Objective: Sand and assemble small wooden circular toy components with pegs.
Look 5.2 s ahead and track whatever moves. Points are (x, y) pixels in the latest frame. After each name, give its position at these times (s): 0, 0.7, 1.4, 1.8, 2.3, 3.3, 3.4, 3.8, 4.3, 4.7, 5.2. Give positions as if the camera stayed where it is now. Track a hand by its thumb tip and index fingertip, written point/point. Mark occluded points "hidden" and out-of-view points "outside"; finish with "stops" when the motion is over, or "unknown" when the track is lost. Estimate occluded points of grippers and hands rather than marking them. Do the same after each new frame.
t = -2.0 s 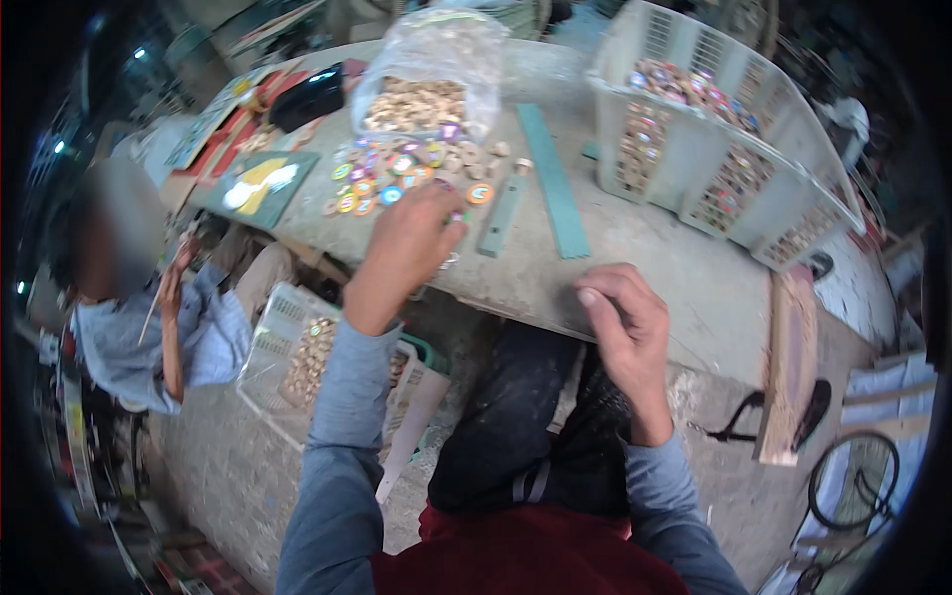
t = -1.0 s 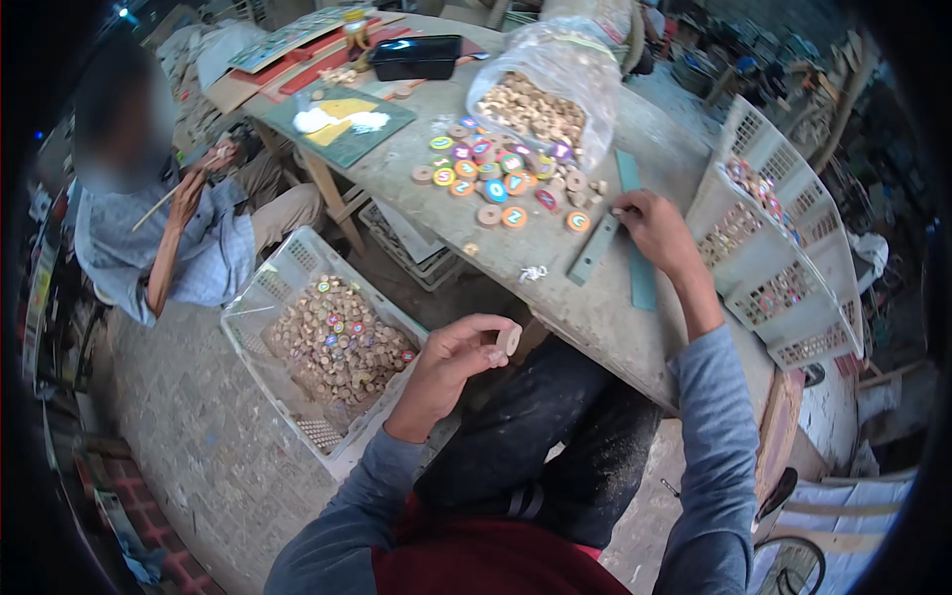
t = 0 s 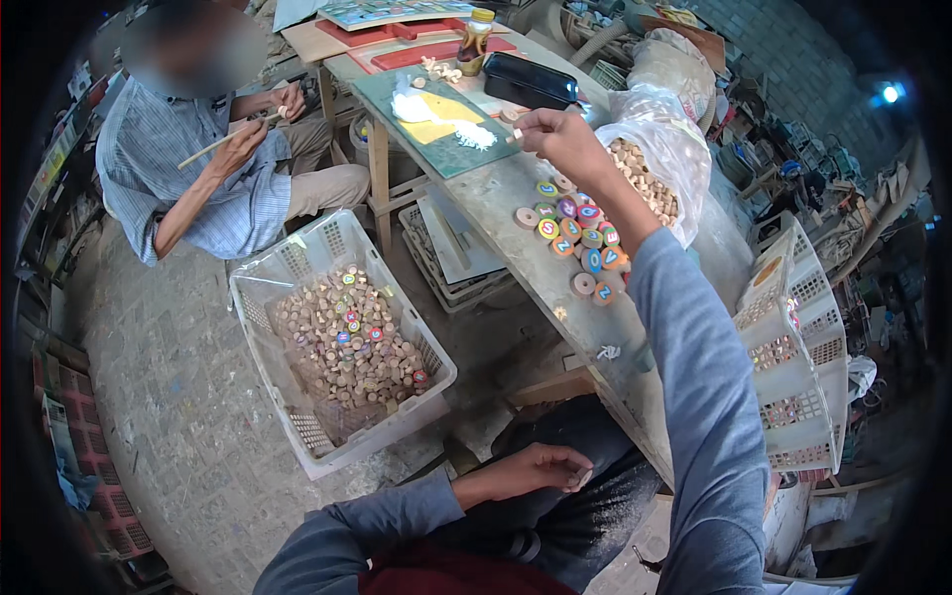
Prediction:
round wooden disc with a center hole: (580, 477) (580, 477) (569, 458) (572, 387) (644, 429) (644, 433) stops
small wooden peg with a round head: (516, 135) (496, 139) (533, 130) (684, 351) (685, 437) (673, 442) (671, 445) (671, 448) (666, 446) (660, 446) (658, 442)
left hand: (573, 478)/(590, 466) (574, 477)/(592, 470) (560, 461)/(579, 447) (543, 398)/(575, 357) (619, 438)/(648, 399) (625, 444)/(646, 403) (625, 446)/(646, 404) (622, 447)/(645, 409) (629, 450)/(652, 414) stops
right hand: (519, 141)/(514, 130) (500, 143)/(497, 134) (539, 128)/(526, 124) (685, 361)/(674, 320) (682, 451)/(690, 422) (672, 457)/(682, 433) (672, 459)/(681, 436) (670, 459)/(682, 439) (662, 458)/(675, 441) (655, 461)/(667, 439) (654, 459)/(663, 435)

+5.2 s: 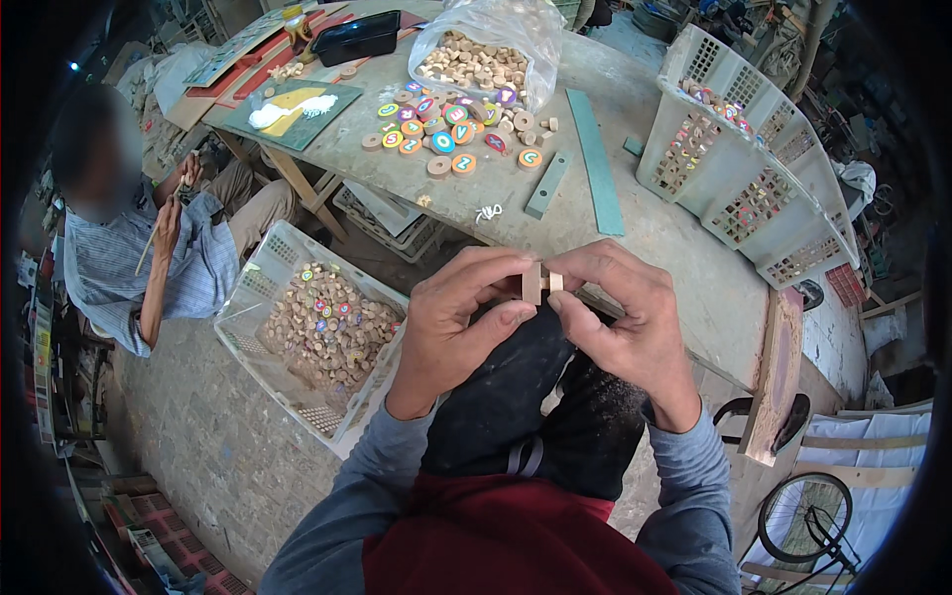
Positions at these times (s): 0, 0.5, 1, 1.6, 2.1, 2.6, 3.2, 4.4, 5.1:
round wooden disc with a center hole: (531, 283) (536, 281) (535, 284) (532, 287) (530, 288) (516, 274) (527, 279) (559, 308) (561, 306)
small wooden peg with a round head: (553, 281) (545, 265) (544, 268) (540, 271) (539, 272) (531, 259) (541, 263) (572, 298) (573, 295)
left hand: (523, 304)/(528, 259) (520, 288)/(526, 264) (522, 289)/(527, 271) (514, 292)/(522, 275) (515, 293)/(520, 276) (525, 297)/(498, 254) (527, 301)/(509, 258) (554, 323)/(552, 292) (554, 321)/(554, 287)
right hand: (564, 303)/(554, 270) (540, 295)/(547, 244) (543, 290)/(548, 247) (538, 294)/(545, 252) (537, 295)/(543, 253) (548, 319)/(565, 241) (554, 315)/(566, 253) (551, 318)/(574, 274) (547, 314)/(573, 273)

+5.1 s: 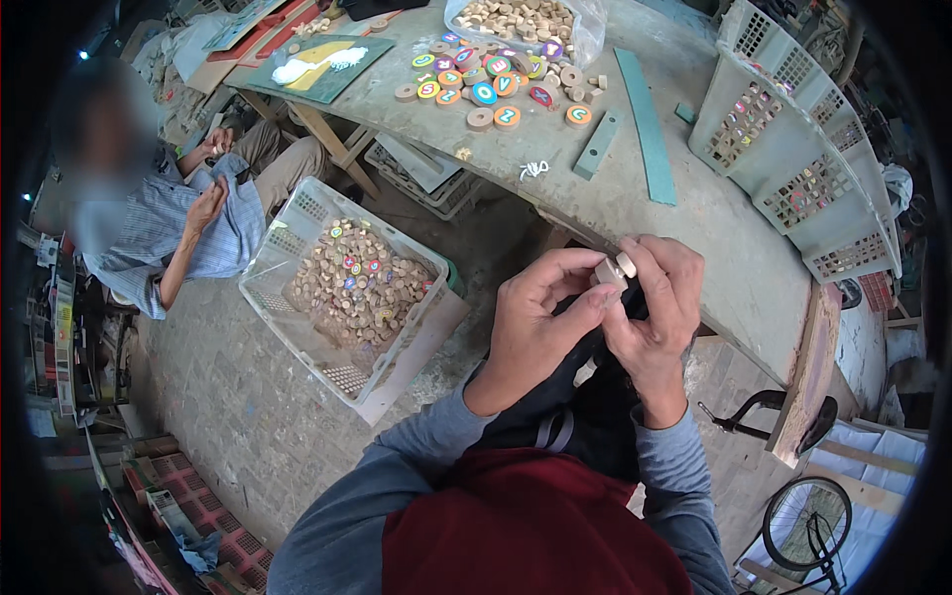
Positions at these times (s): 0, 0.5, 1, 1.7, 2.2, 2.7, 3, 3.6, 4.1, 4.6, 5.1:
round wooden disc with a center hole: (610, 275) (624, 237) (638, 199) stops
small wooden peg with a round head: (625, 265) (638, 230) (648, 190) (639, 187) stops
left hand: (602, 291)/(604, 254) (620, 258)/(624, 217) (630, 219)/(631, 185) (380, 337)/(362, 323) (402, 372)/(365, 348) (406, 376)/(373, 348) (401, 383)/(372, 352) (401, 384)/(371, 354) (403, 388)/(370, 355) (402, 392)/(368, 358) (412, 406)/(380, 377)
right hand: (595, 283)/(627, 241) (722, 290)/(756, 252) (762, 284)/(775, 260) (769, 266)/(775, 250) (763, 255)/(764, 242) (758, 251)/(761, 242) (753, 248)/(756, 238) (768, 248)/(773, 236) (780, 263)/(779, 250) (760, 296)/(749, 281) (422, 258)/(416, 251)

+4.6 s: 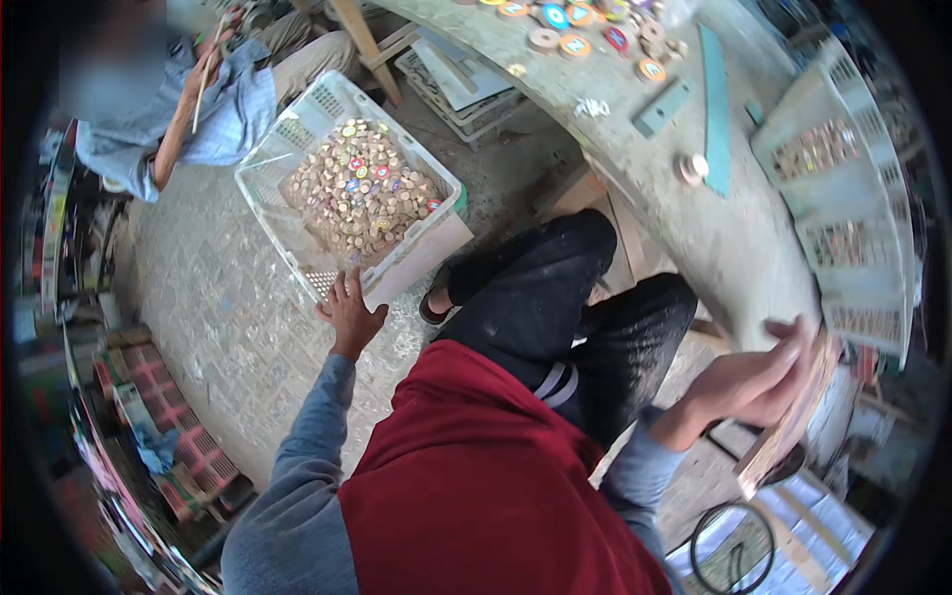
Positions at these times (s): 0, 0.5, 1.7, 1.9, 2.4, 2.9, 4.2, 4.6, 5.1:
white plastic basket with plastic liner and assembled wooden pieces: (351, 190) (341, 191) (359, 208) (360, 213) (355, 200) (356, 197) (343, 186) stops
long thin wooden stick: hidden hidden hidden hidden hidden hidden (440, 218) (402, 211) (443, 151)
left hand: (382, 312)/(353, 270) (389, 329)/(362, 293) (406, 343)/(377, 324) (406, 345)/(378, 327) (396, 322)/(371, 301) (400, 316)/(366, 294) (385, 166)/(385, 162) (255, 91)/(192, 75) (282, 85)/(242, 74)
right hand: (781, 325)/(773, 305) (437, 177)/(431, 168) (436, 179)/(441, 175) (436, 194)/(440, 192) (437, 192)/(439, 192) (473, 174)/(474, 174) (472, 243)/(445, 227) (557, 321)/(537, 325) (676, 304)/(653, 262)

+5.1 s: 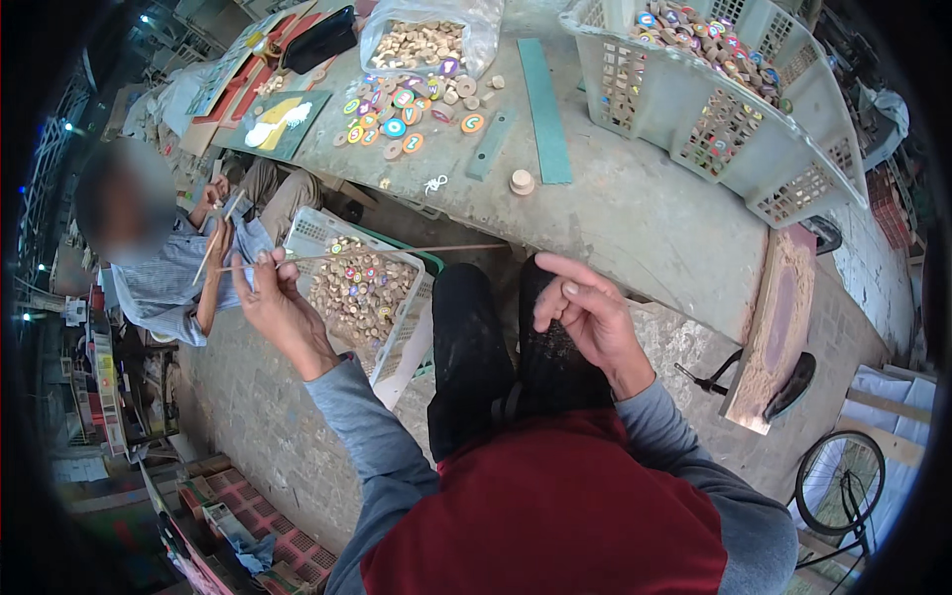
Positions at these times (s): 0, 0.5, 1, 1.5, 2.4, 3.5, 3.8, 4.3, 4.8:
long thin wooden stick: (372, 253) (363, 354) (401, 367) (401, 389) (346, 414) (325, 399) (332, 397) (359, 372) (385, 408)
left hand: (258, 255)/(234, 251) (262, 292)/(261, 275) (330, 303)/(333, 300) (333, 315)/(339, 307) (372, 320)/(383, 312) (381, 339)/(406, 334) (395, 344)/(416, 339) (416, 342)/(430, 339) (350, 305)/(370, 304)
right hand: (570, 287)/(537, 263) (548, 302)/(540, 281) (534, 334)/(519, 316) (540, 323)/(537, 324) (544, 337)/(538, 331) (522, 359)/(503, 355) (516, 361)/(503, 362) (504, 353)/(493, 356) (510, 359)/(498, 366)

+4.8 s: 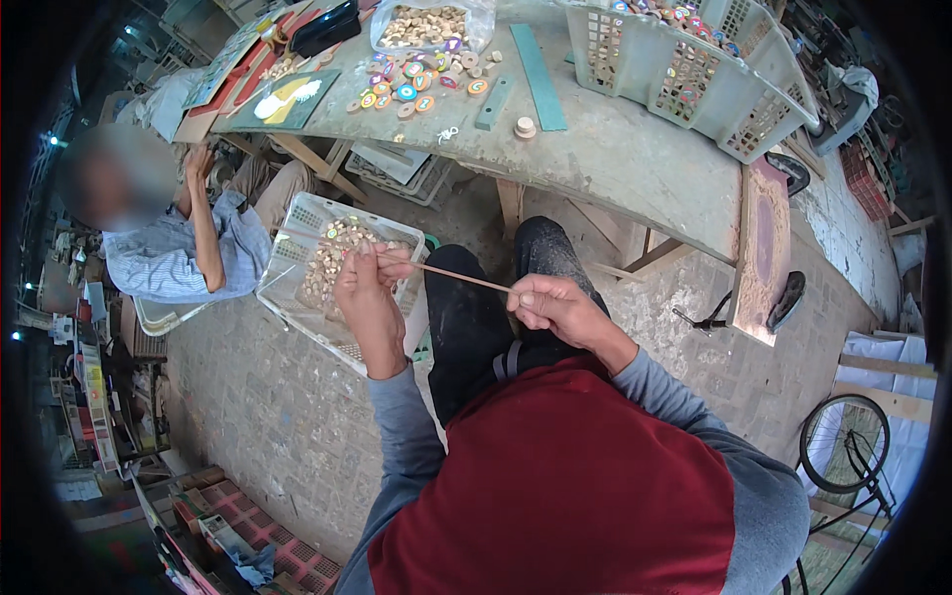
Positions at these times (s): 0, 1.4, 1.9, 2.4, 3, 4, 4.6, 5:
round wooden disc with a center hole: (524, 129) (523, 137) (523, 197) (512, 221) (515, 229) (503, 235) (495, 237) (481, 236)
small wooden peg with a round head: (525, 123) (524, 129) (511, 183) (508, 206) (512, 210) (507, 216) (498, 218) (478, 218)
long thin wooden stick: (431, 269) (615, 142) stops
short wooden splinter: hidden hidden (593, 202) (559, 201) (542, 214) (532, 233) (526, 235) (550, 222)
left hand: (364, 247)/(383, 247) (529, 151)/(516, 112) (514, 213)/(501, 164) (508, 240)/(491, 184) (518, 244)/(498, 190) (528, 241)/(500, 197) (519, 242)/(493, 201) (481, 243)/(453, 186)
right hand: (521, 293)/(509, 303) (568, 287)/(552, 278) (619, 202)/(621, 181) (595, 198)/(584, 183) (564, 216)/(559, 197) (549, 235)/(551, 221) (551, 236)/(549, 216) (585, 219)/(578, 203)

